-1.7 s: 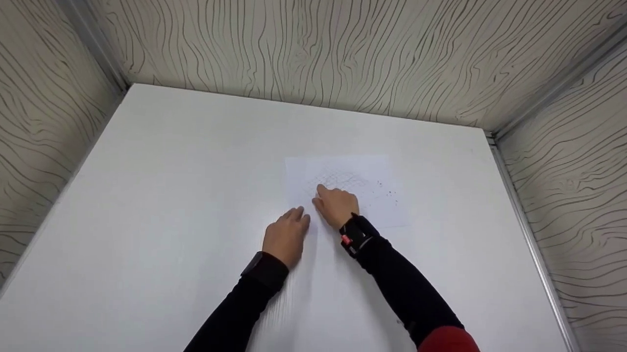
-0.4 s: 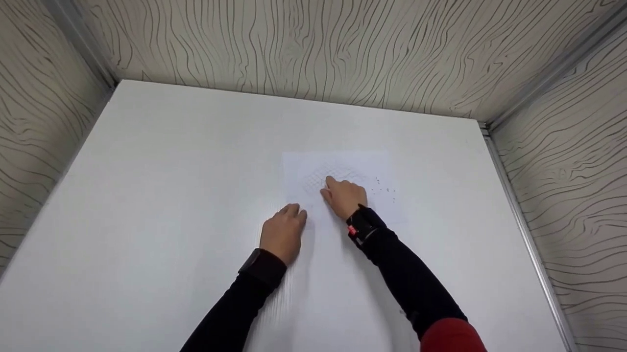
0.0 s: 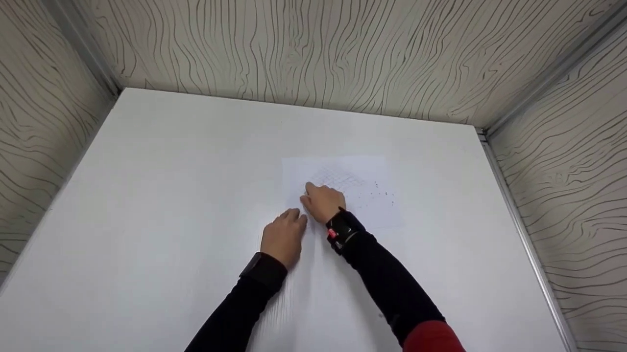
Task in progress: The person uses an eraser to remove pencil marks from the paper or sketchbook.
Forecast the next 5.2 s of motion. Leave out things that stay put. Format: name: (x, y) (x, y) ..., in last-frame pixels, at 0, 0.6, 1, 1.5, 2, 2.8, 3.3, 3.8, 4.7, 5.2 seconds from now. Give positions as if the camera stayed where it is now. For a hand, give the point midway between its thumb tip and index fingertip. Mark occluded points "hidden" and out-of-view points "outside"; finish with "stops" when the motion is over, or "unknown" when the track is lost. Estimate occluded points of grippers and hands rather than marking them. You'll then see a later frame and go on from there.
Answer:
small eraser: (307, 193) (333, 190) (345, 195) (352, 195) (361, 198) (372, 195) (351, 197) (335, 198) (348, 196) (328, 198)
white paper sheet with pencil marks: (339, 193) (339, 195) (337, 200) (332, 210) stops
right hand: (317, 205) (341, 204) (352, 210) (357, 209) (367, 213) (375, 210) (356, 212) (344, 212) (356, 211) (338, 211)

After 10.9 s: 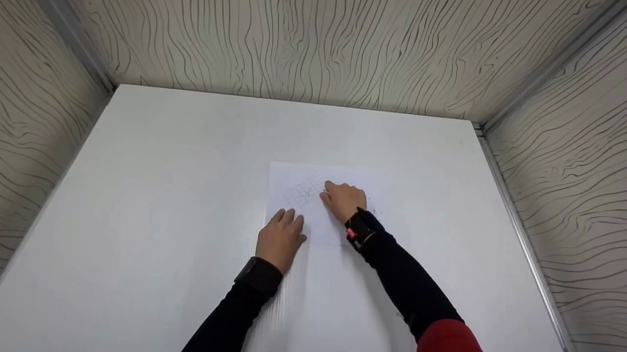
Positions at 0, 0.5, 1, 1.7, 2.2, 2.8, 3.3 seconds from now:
small eraser: (326, 190) (319, 193) (337, 189) (361, 183) (317, 193) (329, 184) (346, 185)

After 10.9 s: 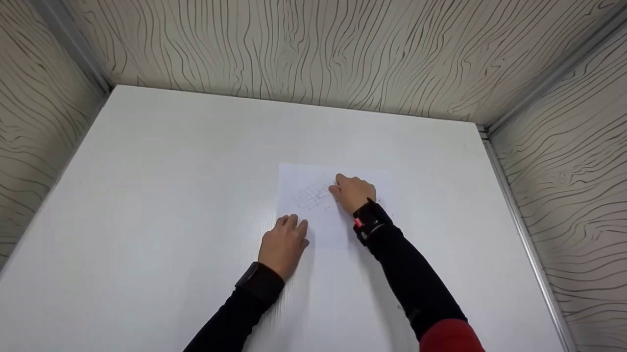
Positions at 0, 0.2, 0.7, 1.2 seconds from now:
small eraser: hidden (353, 180) (337, 192) (348, 192)

